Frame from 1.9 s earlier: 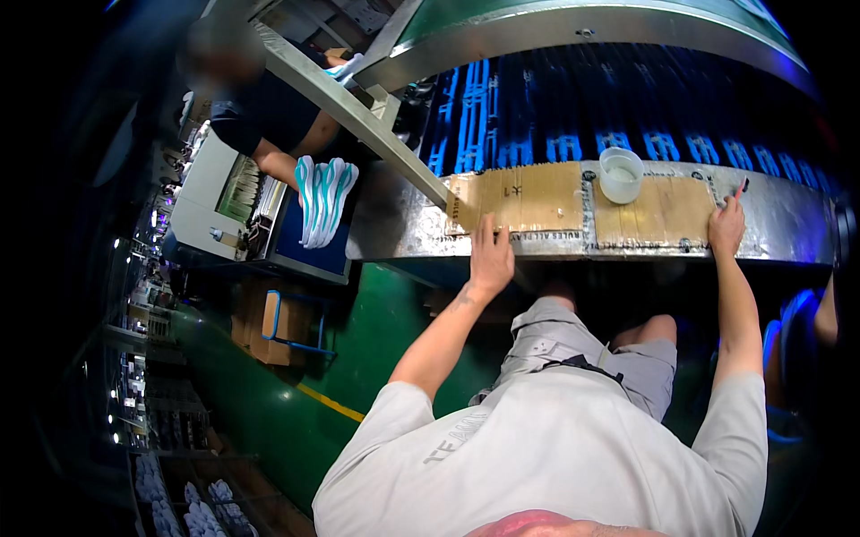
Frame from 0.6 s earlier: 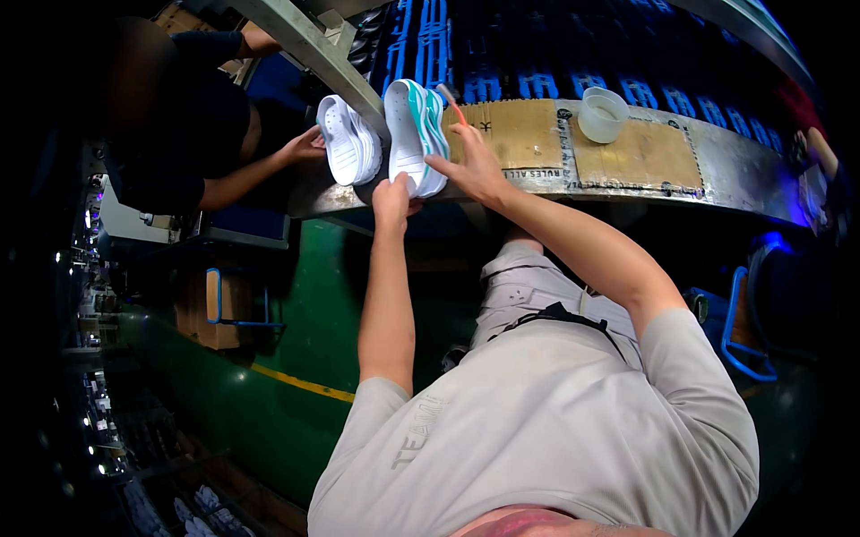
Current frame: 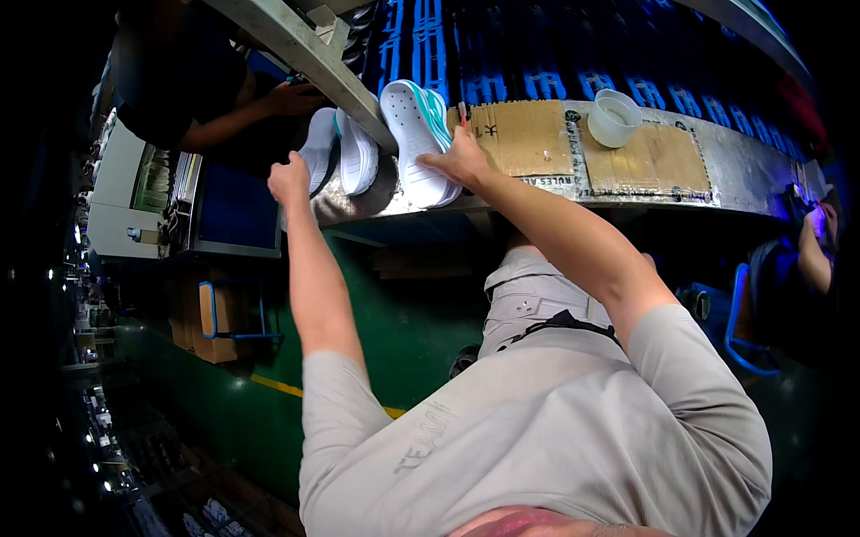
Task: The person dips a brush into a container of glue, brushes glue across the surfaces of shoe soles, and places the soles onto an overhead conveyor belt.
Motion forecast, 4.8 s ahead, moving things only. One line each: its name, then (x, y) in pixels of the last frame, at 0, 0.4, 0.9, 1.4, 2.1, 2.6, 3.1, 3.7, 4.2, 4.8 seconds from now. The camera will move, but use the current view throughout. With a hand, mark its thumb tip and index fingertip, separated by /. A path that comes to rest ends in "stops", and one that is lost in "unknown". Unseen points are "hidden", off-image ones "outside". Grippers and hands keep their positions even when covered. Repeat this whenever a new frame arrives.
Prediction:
orange-handled glue brush: (464, 118) (460, 118) (465, 117) (460, 118) (464, 128) (540, 103) (527, 93) (657, 201) (693, 153) (630, 109)
white and teal shoe sole: (317, 146) (318, 142) (309, 133) (343, 149) (370, 179) (449, 147) (422, 130) (475, 226) (574, 249) (600, 144)
white and teal shoe sole: (415, 144) (415, 144) (422, 146) (419, 146) (426, 171) (501, 134) (483, 124) (473, 118) stops
white and teal shoe sole: hidden hidden (361, 154) (366, 160) (394, 175) (421, 155) (446, 137) (440, 112) stops
left hand: (292, 149)/(288, 164) (322, 174)/(303, 170) (302, 164)/(308, 160) (342, 135)/(346, 144) (390, 188)/(379, 178) (457, 163)/(439, 151) (421, 134)/(410, 139) (467, 239)/(487, 197) (559, 225)/(588, 226) (552, 101)/(606, 143)
right hand: (420, 164)/(454, 141) (421, 164)/(451, 141) (430, 164)/(459, 139) (422, 164)/(452, 146) (440, 188)/(451, 145) (509, 152)/(526, 117) (489, 138)/(515, 106) (649, 230)/(648, 212) (697, 165)/(695, 145) (631, 107)/(627, 111)

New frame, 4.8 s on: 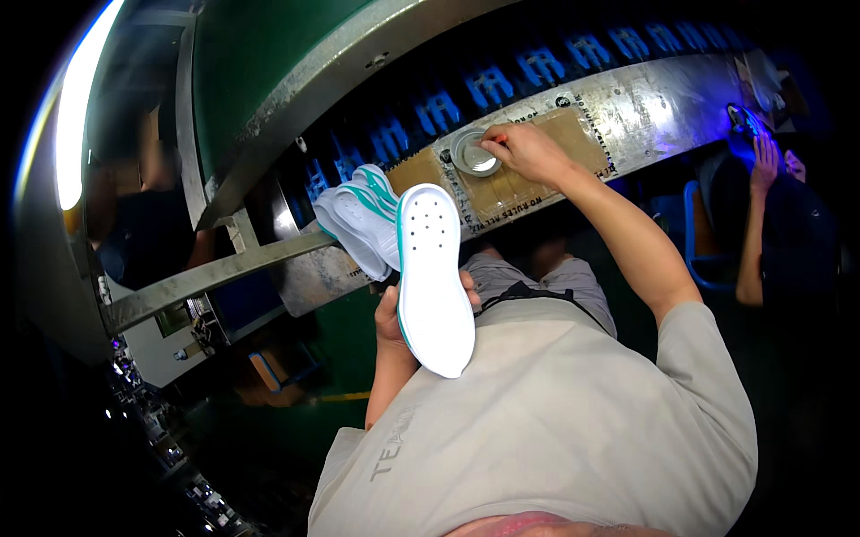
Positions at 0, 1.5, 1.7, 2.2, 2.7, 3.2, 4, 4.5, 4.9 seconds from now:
orange-handled glue brush: (489, 144) (468, 161) (460, 140) (473, 212) (494, 246) (436, 212) (557, 173) (521, 169) (482, 148)
white and teal shoe sole: (434, 279) (415, 266) (408, 264) (383, 216) (347, 210) (377, 215) hidden hidden hidden
white and teal shoe sole: (368, 224) (368, 224) (368, 224) (368, 224) (368, 224) (368, 224) (368, 224) (380, 221) (386, 223)
left hand: (382, 290)/(450, 251) (362, 247)/(436, 233) (354, 249)/(428, 229) (349, 255)/(392, 179) (346, 262)/(350, 172) (354, 256)/(386, 191) (206, 78)/(234, 47) (378, 214)/(362, 224) (385, 225)/(383, 228)
right hand: (487, 146)/(489, 142) (476, 168)/(464, 165) (471, 139)/(460, 137) (489, 210)/(474, 207) (503, 235)/(496, 248) (452, 186)/(438, 212) (587, 169)/(561, 165) (529, 161)/(519, 159) (478, 147)/(482, 142)

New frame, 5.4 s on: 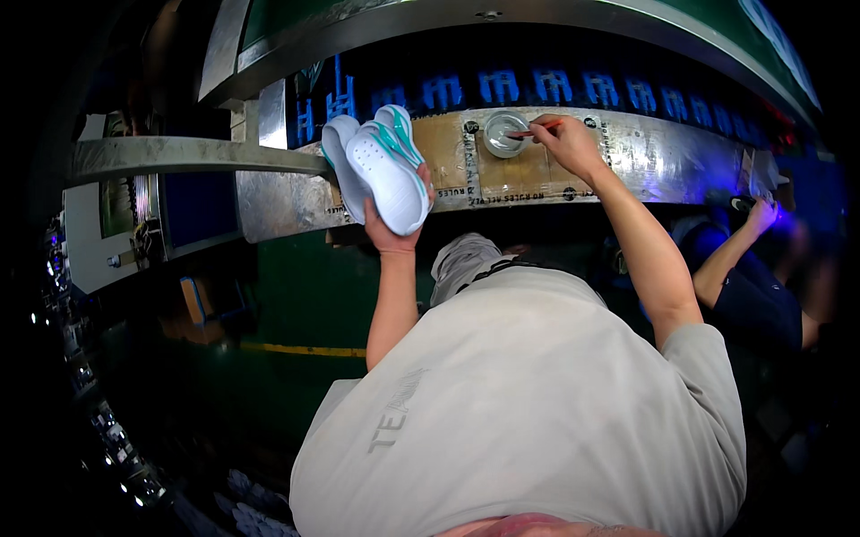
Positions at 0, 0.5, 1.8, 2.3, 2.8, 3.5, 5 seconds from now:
orange-handled glue brush: (531, 133) (487, 137) (528, 171) (542, 157) (568, 152) (606, 180) (531, 130)
white and teal shoe sole: (387, 177) (423, 162) (443, 202) (439, 238) (468, 195) hidden hidden
white and teal shoe sole: (343, 166) (343, 166) (343, 166) (343, 166) (343, 166) (343, 166) (375, 206)
left hand: (361, 196)/(396, 162) (415, 190)/(433, 139) (403, 176)/(462, 174) (396, 199)/(463, 217) (420, 168)/(481, 182) outside (344, 207)/(382, 171)
right hand: (532, 128)/(532, 129) (500, 143)/(487, 135) (540, 177)/(526, 166) (554, 169)/(538, 160) (581, 154)/(566, 153) (625, 187)/(610, 177) (528, 129)/(529, 127)

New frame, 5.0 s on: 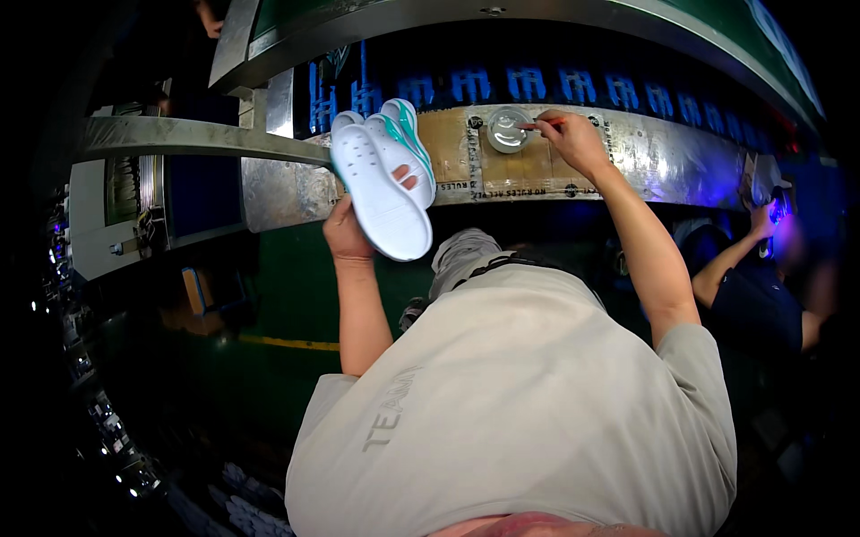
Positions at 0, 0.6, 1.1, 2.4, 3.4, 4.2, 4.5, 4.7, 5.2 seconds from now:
orange-handled glue brush: (537, 126) (530, 136) (510, 179) (586, 150) (551, 139) (531, 126) (528, 116) (517, 135) (517, 130)
white and teal shoe sole: (380, 192) (501, 257) (458, 199) (550, 136) hidden hidden hidden hidden hidden
white and teal shoe sole: (345, 124) (345, 124) (345, 124) (345, 124) (356, 164) (359, 194) (412, 196) (422, 212) (429, 209)
left hand: (349, 196)/(389, 162) (422, 195)/(485, 213) (393, 156)/(435, 128) (419, 131)/(463, 110) (361, 152)/(340, 165) (349, 205)/(362, 165) (367, 195)/(422, 167) (367, 189)/(446, 185) (391, 201)/(449, 175)
right hand: (535, 125)/(536, 124) (540, 141)/(525, 136) (525, 179)/(513, 173) (614, 153)/(591, 147) (560, 134)/(551, 136) (536, 128)/(536, 125) (537, 114)/(522, 110) (526, 139)/(511, 133) (527, 130)/(517, 123)

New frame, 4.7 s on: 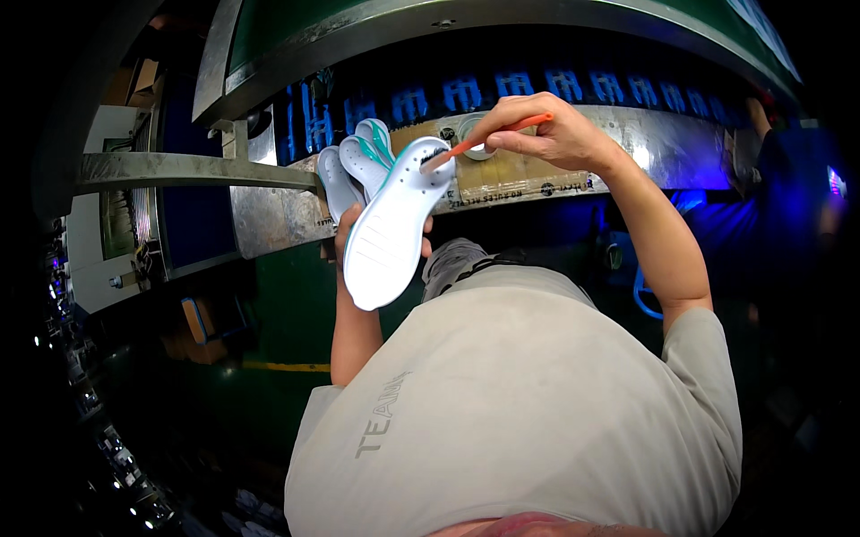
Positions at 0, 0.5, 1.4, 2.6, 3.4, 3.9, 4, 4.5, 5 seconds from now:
orange-handled glue brush: (481, 140) (482, 135) (473, 207) (549, 165) (488, 132) (495, 134) (492, 133) (452, 162) (473, 194)
white and teal shoe sole: (398, 223) (403, 218) (369, 159) hidden hidden hidden hidden hidden hidden
white and teal shoe sole: (363, 164) (363, 164) (363, 164) (363, 164) (359, 187) (354, 197) (360, 193) (367, 175) (373, 151)
left hand: (345, 206)/(420, 196) (366, 215)/(422, 186) (366, 186)/(354, 135) (272, 33)/(289, 31) (344, 194)/(358, 179) (344, 214)/(361, 179) (351, 209)/(368, 179) (366, 204)/(383, 155) (388, 179)/(378, 134)
right hand: (489, 143)/(475, 138) (492, 134)/(482, 128) (485, 189)/(469, 210) (566, 163)/(549, 161) (487, 133)/(492, 132) (497, 135)/(497, 134) (496, 131)/(494, 131) (465, 169)/(455, 159) (478, 184)/(466, 197)

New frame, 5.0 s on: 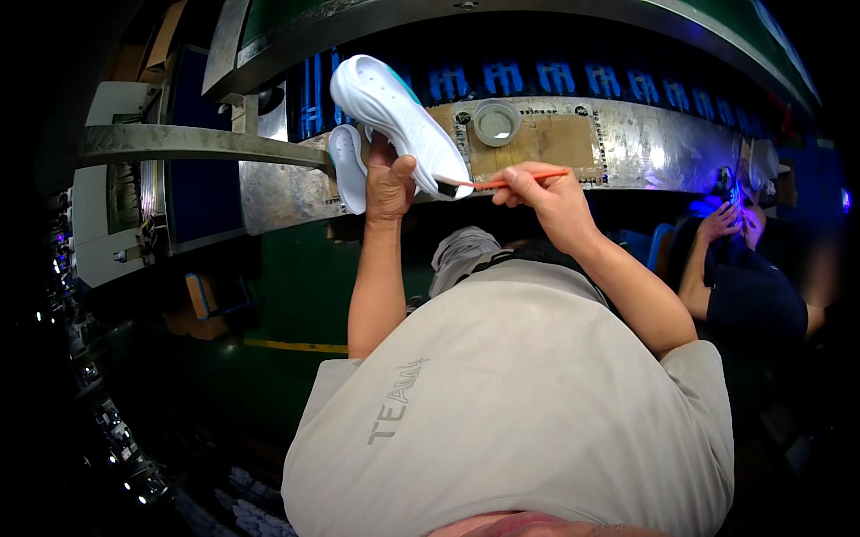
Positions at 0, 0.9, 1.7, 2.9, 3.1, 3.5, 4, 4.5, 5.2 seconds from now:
orange-handled glue brush: (500, 183) (511, 158) (567, 127) (526, 126) (506, 119) (508, 111) (475, 133) (493, 172) (500, 132)
white and teal shoe sole: (400, 128) (445, 210) (453, 180) hidden hidden hidden hidden hidden hidden
white and teal shoe sole: (396, 140) (396, 140) (396, 140) (394, 147) (394, 160) (398, 187) (402, 157) (367, 136) (426, 157)
left hand: (410, 161)/(400, 113) (420, 172)/(475, 201) (425, 166)/(467, 162) (403, 152)/(376, 154) (400, 165)/(398, 159) (378, 200)/(410, 175) (395, 178)/(418, 146) (376, 166)/(381, 117) (400, 156)/(434, 136)
right hand: (506, 173)/(492, 185) (525, 172)/(503, 160) (587, 124)/(569, 124) (530, 126)/(526, 124) (508, 118)/(515, 118) (505, 115)/(507, 114) (484, 135)/(475, 130) (500, 174)/(494, 171) (513, 127)/(498, 128)

